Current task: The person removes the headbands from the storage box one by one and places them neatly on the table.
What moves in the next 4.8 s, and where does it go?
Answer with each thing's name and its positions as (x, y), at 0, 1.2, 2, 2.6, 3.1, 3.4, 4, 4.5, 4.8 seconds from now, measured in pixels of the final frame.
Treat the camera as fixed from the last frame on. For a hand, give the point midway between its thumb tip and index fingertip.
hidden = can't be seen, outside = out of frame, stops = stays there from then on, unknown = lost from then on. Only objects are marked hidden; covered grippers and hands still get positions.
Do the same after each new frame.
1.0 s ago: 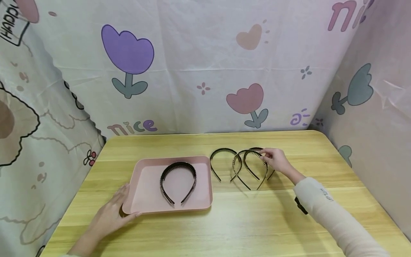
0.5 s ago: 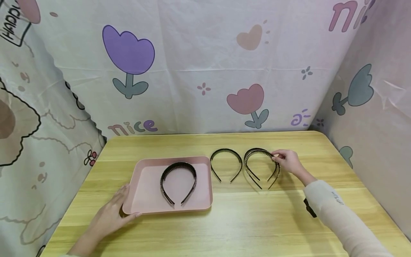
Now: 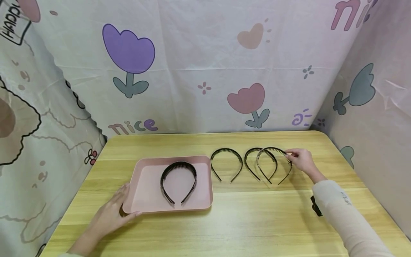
black toothed headband: (274, 165) (296, 166) stops
right hand: (284, 154) (307, 158) (307, 158) (307, 156) (300, 148) (288, 149) (277, 154) (268, 158) (261, 160)

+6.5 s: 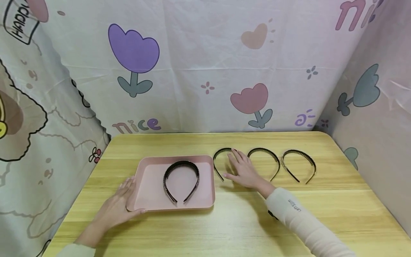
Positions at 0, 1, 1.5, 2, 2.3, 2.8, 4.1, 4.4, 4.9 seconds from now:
black toothed headband: (182, 180) (182, 180) (182, 180) (182, 180) (182, 180) (182, 180) (184, 179) (187, 179) (195, 182)
right hand: (223, 164) (200, 166) (192, 168) (189, 169) (189, 170) (189, 168) (193, 166) (196, 166) (204, 168)

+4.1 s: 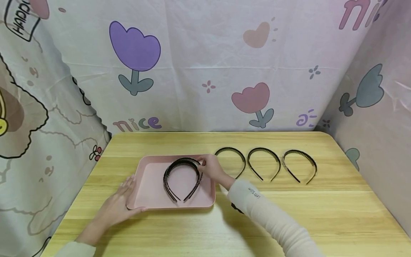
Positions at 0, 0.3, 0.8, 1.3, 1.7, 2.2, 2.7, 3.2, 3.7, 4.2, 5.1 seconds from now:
black toothed headband: (184, 178) (187, 178) (195, 181) (206, 185) (212, 192) (221, 197) (232, 202) (238, 210) (236, 213) stops
right hand: (193, 165) (196, 165) (205, 168) (215, 173) (222, 178) (230, 184) (242, 189) (248, 197) (246, 200) (245, 202) (246, 197)

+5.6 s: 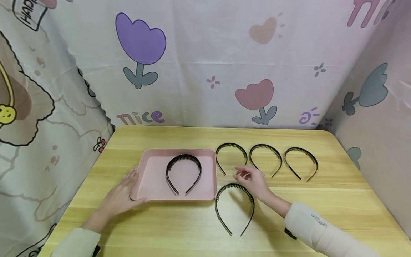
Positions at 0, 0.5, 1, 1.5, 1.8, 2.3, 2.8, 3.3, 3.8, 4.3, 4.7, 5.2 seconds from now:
black toothed headband: (184, 173) (184, 173) (184, 173) (184, 173) (184, 173) (184, 173) (184, 173) (185, 172) (185, 172) (189, 170) (194, 172) (203, 175)
right hand: (231, 174) (209, 164) (197, 158) (192, 157) (190, 158) (191, 160) (192, 164) (192, 162) (192, 161) (197, 159) (202, 161) (211, 162)

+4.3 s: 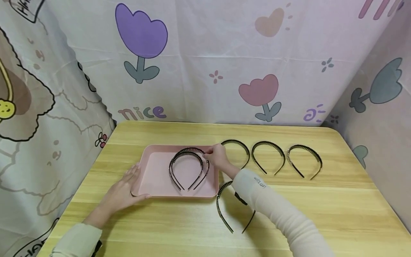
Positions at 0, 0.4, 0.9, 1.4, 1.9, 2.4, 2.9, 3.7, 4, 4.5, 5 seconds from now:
black toothed headband: (191, 168) (196, 169) (204, 172) (213, 175) (222, 178) (232, 182) (245, 187) (262, 198) (269, 202) (278, 205) (280, 207)
right hand: (199, 156) (204, 158) (212, 160) (222, 163) (231, 166) (241, 170) (254, 175) (272, 187) (279, 192) (288, 196) (291, 198)

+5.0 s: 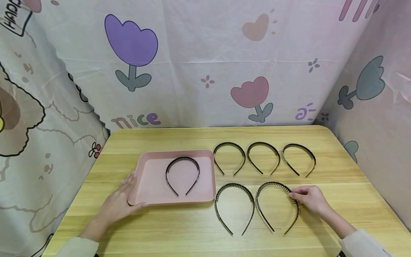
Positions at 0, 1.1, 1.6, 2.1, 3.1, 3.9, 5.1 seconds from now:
right hand: (288, 196) (288, 194) (288, 189) (276, 175) (237, 170) (211, 170) (189, 161)

